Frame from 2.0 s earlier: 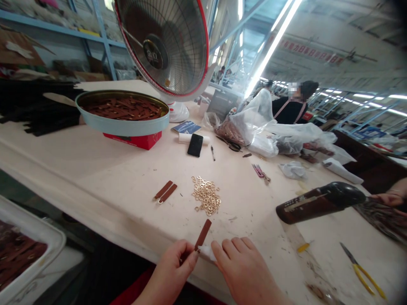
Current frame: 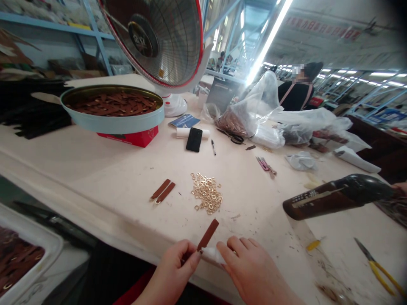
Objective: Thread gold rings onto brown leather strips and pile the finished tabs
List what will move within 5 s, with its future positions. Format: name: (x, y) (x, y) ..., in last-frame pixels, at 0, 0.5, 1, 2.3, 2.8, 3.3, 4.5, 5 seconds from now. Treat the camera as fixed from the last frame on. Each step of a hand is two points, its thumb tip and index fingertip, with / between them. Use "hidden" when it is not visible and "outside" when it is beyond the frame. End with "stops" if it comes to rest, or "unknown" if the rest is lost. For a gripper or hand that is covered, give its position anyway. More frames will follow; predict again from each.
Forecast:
white glue bottle: (214, 255) (257, 240) stops
brown leather strip: (208, 235) (212, 241) (223, 256) hidden hidden (218, 258) hidden hidden
left hand: (199, 252)/(196, 264) (207, 257)/(197, 269) (223, 282)/(207, 291) unknown
right hand: (229, 260)/(220, 252) (252, 241)/(254, 236) (244, 277)/(232, 271) unknown

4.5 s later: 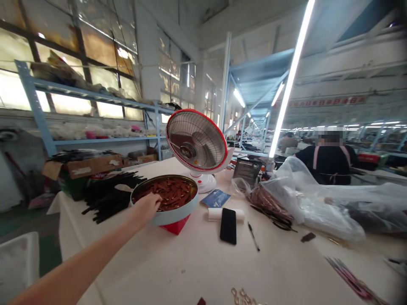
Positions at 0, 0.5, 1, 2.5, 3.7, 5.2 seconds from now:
brown leather strip: hidden hidden (206, 286) outside outside outside
left hand: (160, 201)/(161, 203) (169, 194)/(169, 193) (203, 299)/(206, 299) outside unknown

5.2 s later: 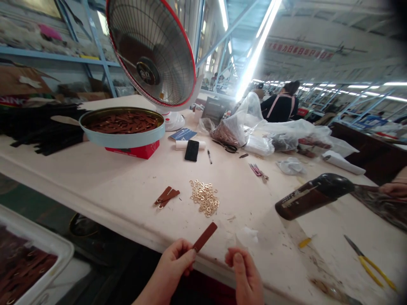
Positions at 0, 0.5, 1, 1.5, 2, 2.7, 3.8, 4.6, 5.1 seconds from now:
white glue bottle: (247, 237) (241, 235) (202, 231) (199, 228) (198, 229) (200, 235) (241, 224) stops
brown leather strip: (204, 238) (197, 229) (198, 222) (198, 223) (197, 224) (199, 226) (214, 245) (163, 190) (163, 190)
left hand: (198, 251)/(192, 258) (191, 236)/(186, 246) (192, 232)/(189, 241) (190, 234)/(190, 242) (191, 234)/(191, 243) (193, 236)/(190, 246) (208, 255)/(200, 265) (142, 170)/(140, 176) unknown
right hand: (239, 256)/(233, 257) (235, 236)/(237, 231) (209, 233)/(205, 229) (210, 230)/(202, 224) (209, 229)/(202, 224) (214, 233)/(205, 229) (210, 251)/(203, 252) unknown

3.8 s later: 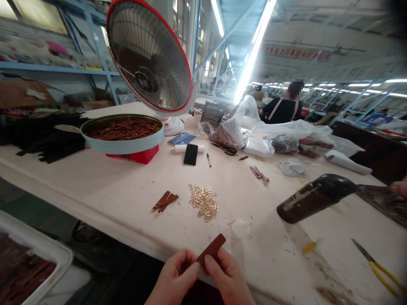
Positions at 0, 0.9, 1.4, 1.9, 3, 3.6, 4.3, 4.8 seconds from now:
brown leather strip: (211, 250) (161, 195) stops
brown leather strip: hidden hidden hidden (151, 171) (183, 240) (183, 236) (204, 258) (207, 236)
gold ring: hidden hidden hidden (196, 224) (200, 249) (197, 254) hidden hidden
left hand: (203, 261)/(196, 271) (139, 175)/(137, 181) unknown

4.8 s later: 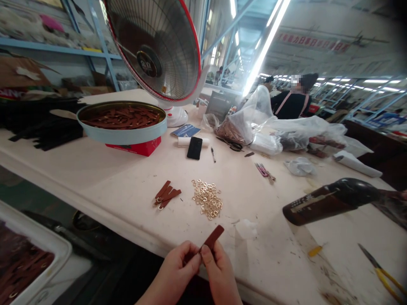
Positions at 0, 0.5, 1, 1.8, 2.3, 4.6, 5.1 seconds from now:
white glue bottle: (246, 230) (246, 230) (211, 233) (198, 232) (244, 229) hidden (243, 229)
brown leather strip: (212, 238) (201, 226) (200, 222) (197, 223) (200, 227) (149, 190) (149, 190)
left hand: (203, 252)/(201, 264) (193, 237)/(188, 244) (194, 234)/(190, 241) (191, 237)/(189, 244) (189, 242)/(185, 246) unknown
right hand: (202, 244)/(198, 238) (251, 241)/(265, 236) (217, 234)/(213, 230) (214, 232)/(202, 226) (241, 229)/(247, 227) unknown

